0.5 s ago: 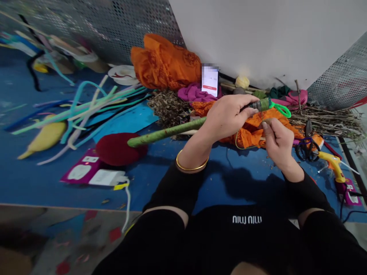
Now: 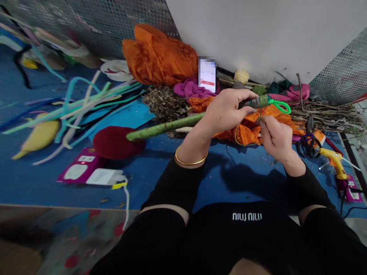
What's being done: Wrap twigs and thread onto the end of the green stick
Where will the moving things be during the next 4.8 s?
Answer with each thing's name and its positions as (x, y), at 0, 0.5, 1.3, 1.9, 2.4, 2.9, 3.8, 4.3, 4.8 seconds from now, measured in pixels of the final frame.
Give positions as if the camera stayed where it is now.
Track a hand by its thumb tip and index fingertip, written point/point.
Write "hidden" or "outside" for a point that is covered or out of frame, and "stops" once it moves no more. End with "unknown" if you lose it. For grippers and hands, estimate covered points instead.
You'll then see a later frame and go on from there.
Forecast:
green stick with red paddle head: (185, 122) (187, 125) (197, 134) (200, 136) (203, 137) (202, 134) (182, 127) (186, 128) (191, 131)
thin olive green thread: (259, 114) (266, 114) (272, 112) (277, 116) (276, 120) (275, 112) (260, 123) (265, 123) (273, 111)
left hand: (252, 109)/(259, 102) (255, 114)/(261, 112) (264, 128)/(271, 127) (263, 132)/(272, 122) (266, 135)/(273, 123) (267, 128)/(277, 120) (255, 107)/(264, 93) (256, 112)/(263, 105) (258, 119)/(266, 113)
right hand: (260, 124)/(254, 126) (268, 117)/(263, 122) (274, 110)/(272, 116) (275, 115)/(280, 125) (274, 121)/(283, 130) (272, 116)/(277, 125) (284, 114)/(271, 131) (269, 124)/(261, 131) (290, 116)/(272, 118)

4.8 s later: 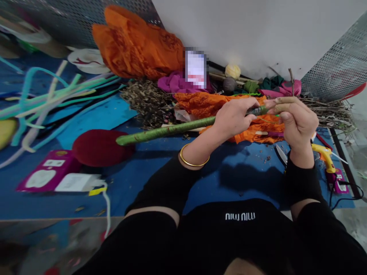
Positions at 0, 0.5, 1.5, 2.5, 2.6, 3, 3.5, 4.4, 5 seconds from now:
green stick with red paddle head: (178, 129) (184, 132) (188, 131) (188, 129) (187, 127) (175, 122) stops
thin olive green thread: (265, 108) (261, 98) (258, 104) (266, 102) (274, 107) (285, 98) (259, 120) (262, 115) (280, 107)
left hand: (250, 115)/(258, 110) (257, 125)/(264, 120) (259, 130)/(267, 127) (258, 124)/(267, 117) (257, 122)/(268, 115) (248, 110)/(260, 99) (248, 107)/(260, 96) (250, 106)/(255, 99) (250, 113)/(259, 106)
right hand: (282, 112)/(264, 115) (275, 98)/(264, 101) (267, 105)/(258, 105) (276, 98)/(272, 107) (289, 92)/(282, 105) (308, 100)/(306, 110) (260, 135)/(267, 140) (270, 117)/(266, 133) (308, 110)/(294, 122)

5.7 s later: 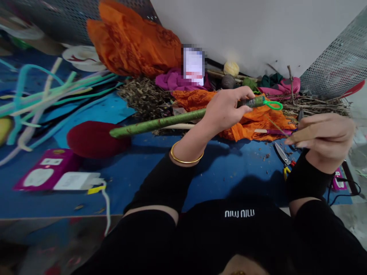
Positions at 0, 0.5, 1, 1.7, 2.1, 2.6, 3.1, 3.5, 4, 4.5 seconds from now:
green stick with red paddle head: (172, 121) (179, 139) (174, 148) (171, 148) (171, 148) (169, 151) (160, 144) (167, 141) (168, 143) (169, 144)
thin olive green thread: (280, 128) (281, 147) (264, 123) (274, 130) (272, 129) (267, 122) (268, 143) (263, 142) (267, 132) (268, 127)
left hand: (247, 108)/(252, 102) (250, 143)/(257, 137) (253, 154)/(258, 145) (252, 157)/(259, 149) (251, 157)/(259, 149) (253, 155)/(261, 144) (247, 142)/(255, 134) (247, 145)/(253, 137) (249, 149)/(255, 141) (250, 154)/(257, 146)

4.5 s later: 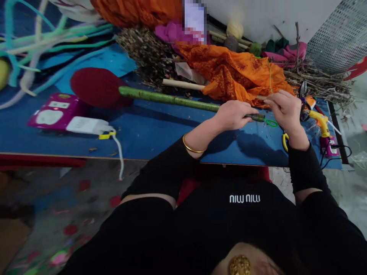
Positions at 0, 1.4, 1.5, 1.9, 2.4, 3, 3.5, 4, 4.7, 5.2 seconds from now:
green stick with red paddle head: (172, 100) (172, 101) (171, 100) (172, 101) (172, 100) (164, 99) (166, 96) (168, 99) (163, 99) (167, 102)
thin olive green thread: (270, 87) (272, 101) (275, 100) (274, 91) (266, 92) (268, 107) (260, 95) (262, 95) (271, 104) (265, 88)
left hand: (250, 119)/(258, 114) (251, 115)/(257, 110) (251, 116)/(258, 110) (251, 118)/(253, 117) (252, 117)/(259, 108) (250, 107)/(254, 99) (248, 104)/(253, 97) (251, 108)/(257, 102) (247, 108)/(253, 101) (249, 117)/(254, 112)
right hand: (263, 100)/(262, 105) (257, 123)/(256, 127) (258, 124)/(259, 128) (255, 112)/(256, 116) (258, 107)/(260, 115) (252, 127)/(250, 130) (267, 112)/(253, 120) (241, 126)/(242, 136) (267, 137)/(264, 138) (265, 82)/(265, 93)

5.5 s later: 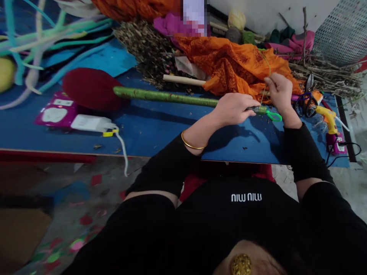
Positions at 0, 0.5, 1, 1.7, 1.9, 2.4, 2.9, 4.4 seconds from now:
thin olive green thread: (265, 86) (269, 89) (266, 91) (261, 95) (262, 97) (265, 116) (266, 104) (262, 84)
left hand: (253, 113)/(259, 106) (253, 106)/(262, 97) (253, 105)/(258, 100) (252, 108)/(257, 102) (251, 109)/(257, 103) (250, 104)/(255, 98) (251, 111)/(256, 106) (256, 116)/(265, 106)
right hand: (264, 77)/(270, 89) (256, 111)/(257, 120) (263, 124)/(256, 130) (250, 131)/(246, 135) (268, 122)/(262, 124) (276, 127)/(280, 137) (262, 132)/(264, 131) (261, 88)/(262, 97)

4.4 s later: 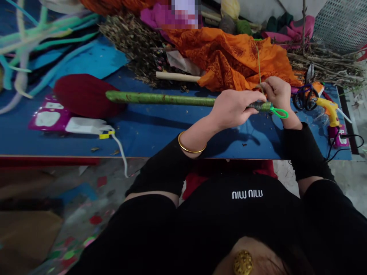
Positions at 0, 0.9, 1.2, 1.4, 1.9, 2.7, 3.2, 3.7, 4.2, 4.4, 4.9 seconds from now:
green stick with red paddle head: (167, 99) (167, 88) (167, 80) (170, 81) (170, 82) (175, 93) (172, 101) (178, 105) (180, 111) (177, 112) (179, 100)
thin olive green thread: (260, 76) (300, 84) (304, 91) (306, 83) (334, 72) (280, 87) (272, 72) (274, 84) (269, 84) stops
left hand: (255, 111)/(263, 100) (251, 87)/(257, 76) (251, 77)/(257, 64) (251, 83)/(257, 71) (249, 81)/(255, 71) (258, 100)/(262, 90) (255, 118)/(268, 115) (259, 126)/(267, 122) (255, 137)/(261, 135) (255, 141)/(259, 138) (262, 114)/(265, 106)
right hand: (259, 82)/(261, 91) (326, 95)/(318, 103) (329, 115)/(315, 117) (331, 97)/(323, 103) outside (307, 60)/(315, 47) (285, 105)/(266, 111) (293, 86)/(288, 101) (274, 91)/(274, 103) (270, 95)/(269, 106) (273, 100)/(276, 112)

